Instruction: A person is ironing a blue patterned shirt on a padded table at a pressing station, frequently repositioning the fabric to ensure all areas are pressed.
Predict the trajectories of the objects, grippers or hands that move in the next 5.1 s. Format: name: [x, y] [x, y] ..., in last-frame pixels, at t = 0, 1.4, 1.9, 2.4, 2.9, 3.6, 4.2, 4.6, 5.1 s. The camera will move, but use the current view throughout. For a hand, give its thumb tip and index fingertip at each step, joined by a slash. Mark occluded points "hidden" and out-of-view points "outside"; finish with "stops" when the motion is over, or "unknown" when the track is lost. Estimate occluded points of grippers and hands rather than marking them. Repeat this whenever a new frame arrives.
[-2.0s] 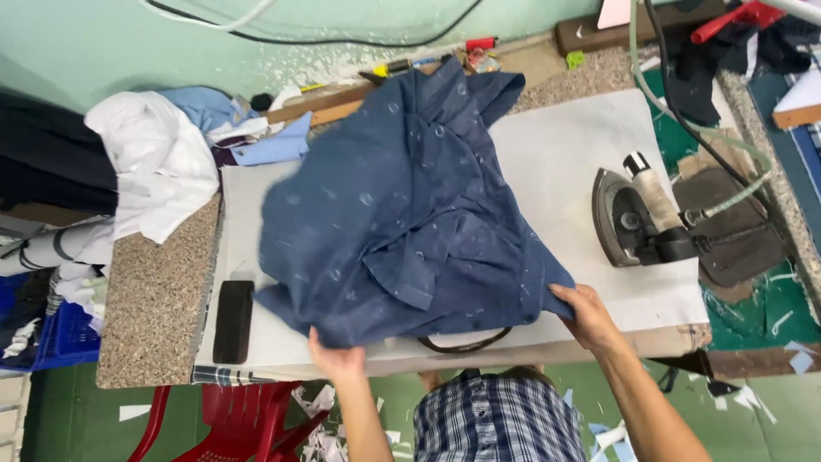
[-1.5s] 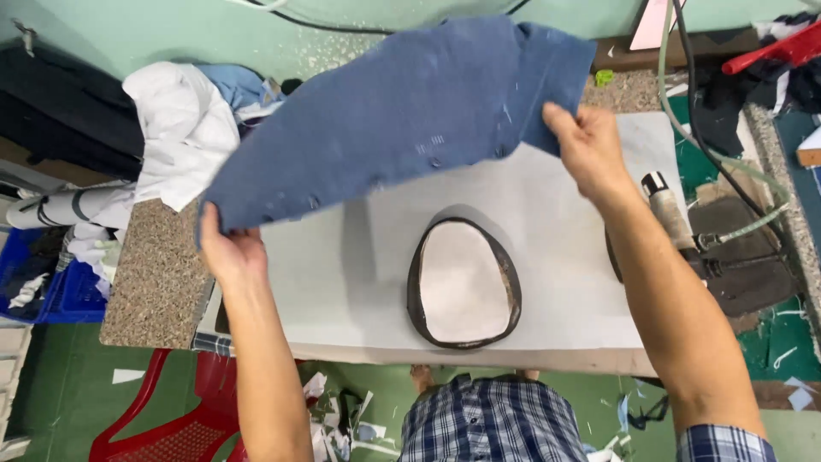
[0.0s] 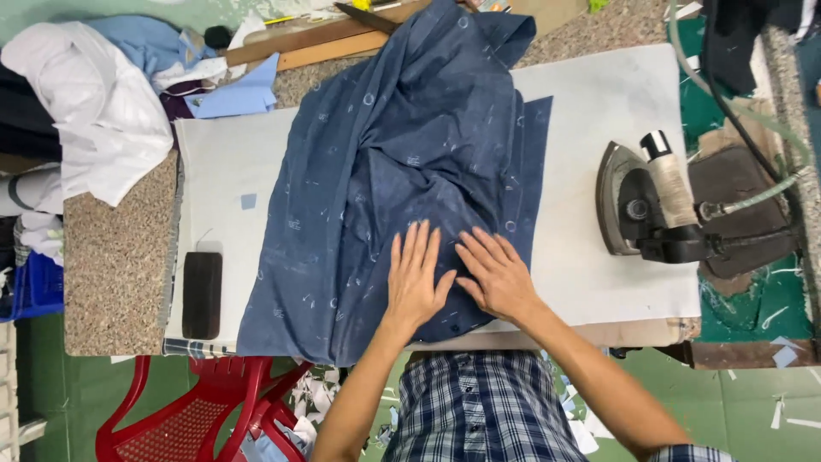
blue patterned shirt: [410, 193] [400, 189] [400, 189] [400, 189] [400, 189] [400, 189] [400, 189] [401, 193] [409, 143]
steam iron: [644, 205] [408, 245] [419, 244] [415, 298] [482, 235] [629, 221] [636, 198] stops
black rectangular pressing block: [201, 295] [195, 273] [226, 353] outside [360, 434] [313, 277] [193, 286] stops
left hand: [452, 266]/[436, 228] [216, 284]/[177, 278] [199, 369]/[228, 337] outside/[339, 440] [361, 448]/[356, 422] [326, 299]/[309, 291] [358, 318]/[336, 299] [453, 349]/[410, 323] [260, 292]/[248, 276]
right hand: [468, 264]/[471, 235] [368, 253]/[389, 236] [373, 260]/[398, 244] [404, 360]/[391, 327] [446, 245]/[470, 226] [625, 255]/[663, 215] [641, 224]/[657, 205] [514, 267]/[516, 287] [527, 153]/[538, 177]

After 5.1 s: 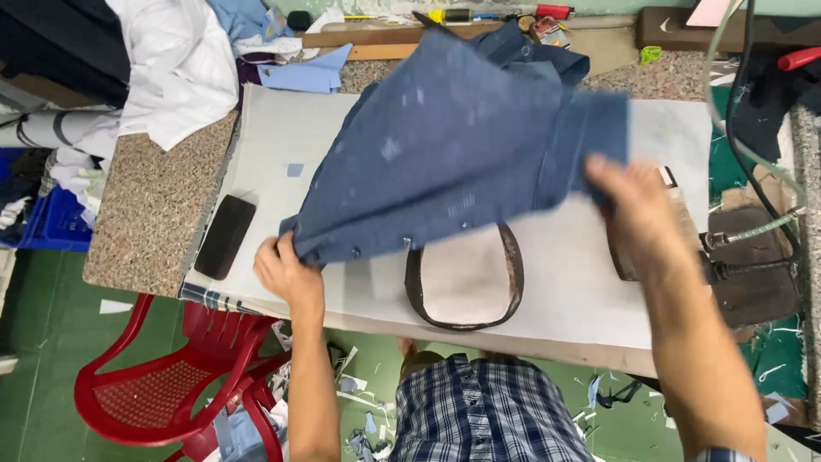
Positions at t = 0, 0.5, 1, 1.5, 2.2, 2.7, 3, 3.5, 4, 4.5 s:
blue patterned shirt: [455, 148] [426, 156] [433, 157] [443, 174] [433, 195] [445, 211] [444, 205] [448, 205] stops
oval white pressing pad with dark rim: [464, 272] [455, 264] [405, 286] [405, 286] [405, 286] hidden hidden hidden hidden hidden
left hand: [294, 249]/[289, 230] [436, 270]/[414, 267] [417, 336]/[420, 338] [347, 278]/[387, 258] [257, 289]/[258, 279] [304, 332]/[263, 337] [428, 318]/[422, 283] [355, 245]/[337, 224] [431, 292]/[413, 252] [486, 338]/[481, 302]
right hand: [574, 163]/[578, 187] [493, 170]/[489, 181] [528, 201]/[523, 198] [578, 267]/[568, 264] [584, 281]/[580, 290] [558, 299]/[583, 282] [450, 250]/[454, 233] [431, 281]/[439, 252] [628, 262]/[667, 234] [650, 215]/[660, 215]

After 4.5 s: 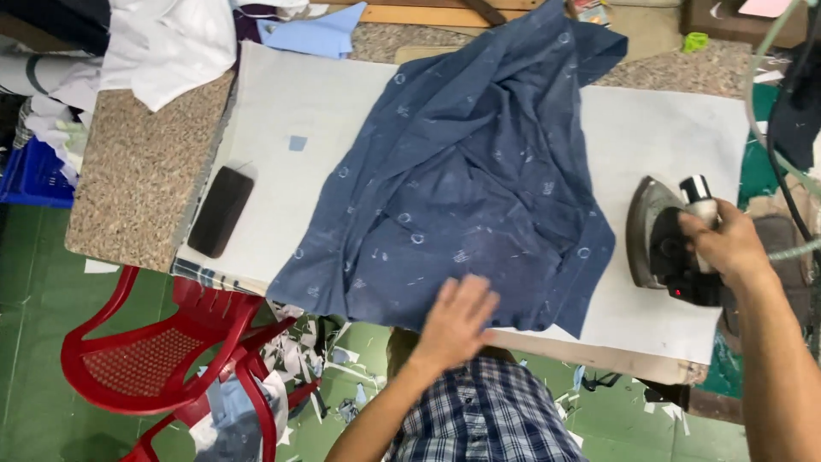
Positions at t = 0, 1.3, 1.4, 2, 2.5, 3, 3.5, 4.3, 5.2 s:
blue patterned shirt: [455, 186] [455, 186] [455, 186] [455, 186] [455, 186] [455, 186] [479, 190] [594, 231] [554, 276]
steam iron: [676, 241] [369, 252] [380, 258] [511, 267] [693, 264] [698, 230] stops
black rectangular pressing block: [221, 212] [221, 200] [220, 213] [307, 345] [509, 269] [241, 234] [210, 203] stops
oval white pressing pad with dark rim: hidden hidden hidden hidden hidden hidden hidden [418, 284] [168, 127]
left hand: [499, 338]/[495, 299] [237, 215]/[211, 193] [233, 228]/[210, 209] [300, 343]/[306, 331] [506, 295]/[514, 261] [262, 246]/[237, 223] [314, 281]/[306, 284] [386, 265]/[379, 249] [523, 185]/[520, 168]
right hand: [681, 218]/[690, 217] [335, 247]/[363, 241] [346, 260]/[371, 248] [489, 289]/[503, 268] [704, 234]/[727, 251] [690, 272]/[743, 235] [417, 290]/[420, 282] [714, 305]/[731, 266] unknown

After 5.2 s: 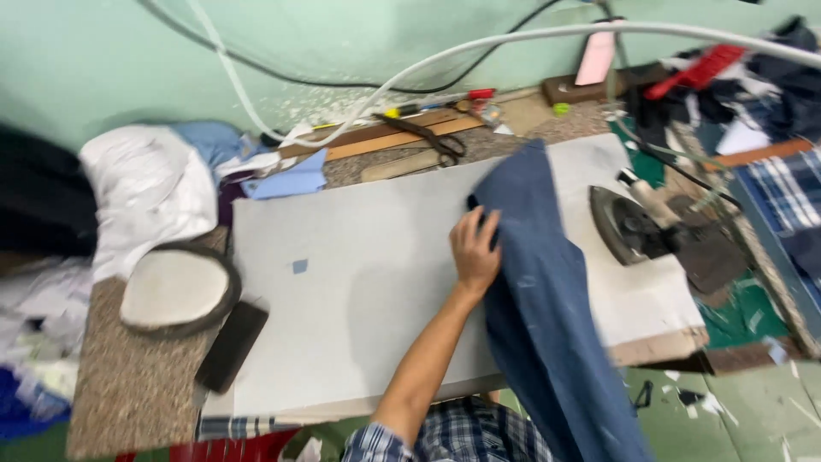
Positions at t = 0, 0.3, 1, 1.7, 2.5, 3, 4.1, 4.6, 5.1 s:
blue patterned shirt: [552, 302] [564, 312] [591, 336] [459, 133] [522, 312] [544, 333] [487, 330] [561, 343] [480, 250]
left hand: [501, 230]/[494, 218] [477, 281]/[481, 287] [491, 254]/[500, 250] [161, 164]/[169, 159] [390, 257]/[406, 248] [340, 324]/[348, 328] [409, 325]/[412, 314] [393, 372]/[404, 349] [236, 199]/[248, 193]

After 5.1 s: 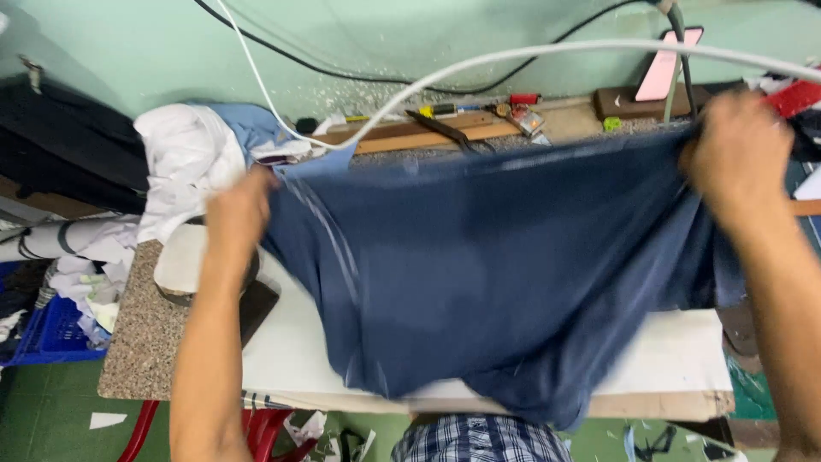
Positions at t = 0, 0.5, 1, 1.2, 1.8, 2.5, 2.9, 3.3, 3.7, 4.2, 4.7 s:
blue patterned shirt: [494, 263] [446, 181] [457, 233] [454, 248] [448, 244] stops
steam iron: [671, 259] [671, 259] [671, 259] [671, 259] [671, 259] [674, 259] [615, 290] [361, 334] [333, 299] [451, 262] [378, 292]
left hand: [249, 186]/[262, 182] [158, 242]/[171, 238] [278, 333]/[280, 327] [287, 361]/[296, 340] [448, 321]/[443, 295] [637, 397]/[615, 366] [476, 320]/[457, 291] [334, 331]/[311, 319] [326, 338]/[299, 327] [379, 302]/[354, 284] [341, 342]/[317, 326]
right hand: [716, 140]/[722, 131] [678, 226]/[691, 194] [690, 348]/[678, 345] [672, 366]/[663, 355] [487, 322]/[494, 301] [674, 247]/[692, 236] [618, 287]/[650, 289] [369, 342]/[391, 328] [347, 291]/[372, 279] [461, 250]/[480, 239] [379, 313]/[400, 302]

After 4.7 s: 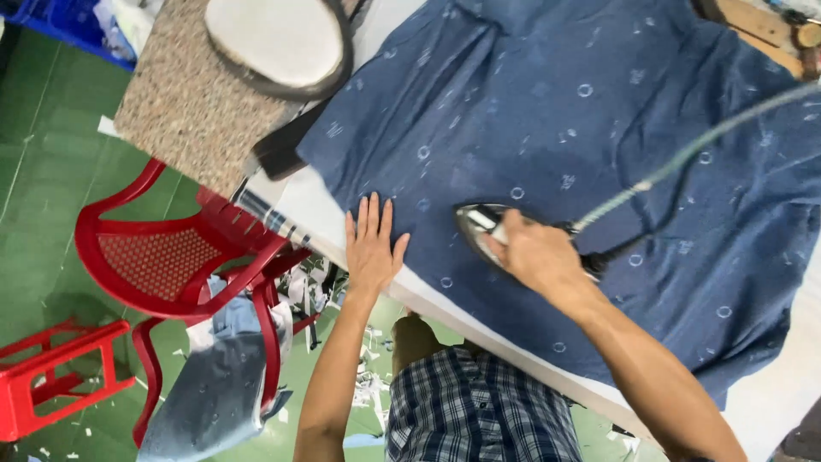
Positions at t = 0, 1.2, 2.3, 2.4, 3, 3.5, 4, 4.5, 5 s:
blue patterned shirt: [577, 167] [577, 167] [577, 167] [577, 167] [577, 167] [583, 177] [586, 187] [645, 209] [645, 209]
steam iron: [520, 241] [584, 394] [659, 218] [684, 247] [478, 189] [528, 179] [604, 310] [608, 310] [637, 303]
left hand: [408, 233]/[388, 200] [472, 266]/[449, 227] [528, 201]/[530, 154] [521, 197]/[524, 152] [389, 111]/[401, 77] [350, 195]/[334, 186] [399, 165]/[393, 170] [462, 191]/[452, 170] [405, 285]/[399, 265]
right hand: [483, 244]/[511, 241] [532, 371]/[555, 357] [650, 197]/[673, 221] [675, 226]/[696, 253] [435, 206]/[462, 202] [533, 175]/[564, 193] [584, 292]/[611, 305] [584, 286]/[611, 301] [608, 280]/[632, 294]

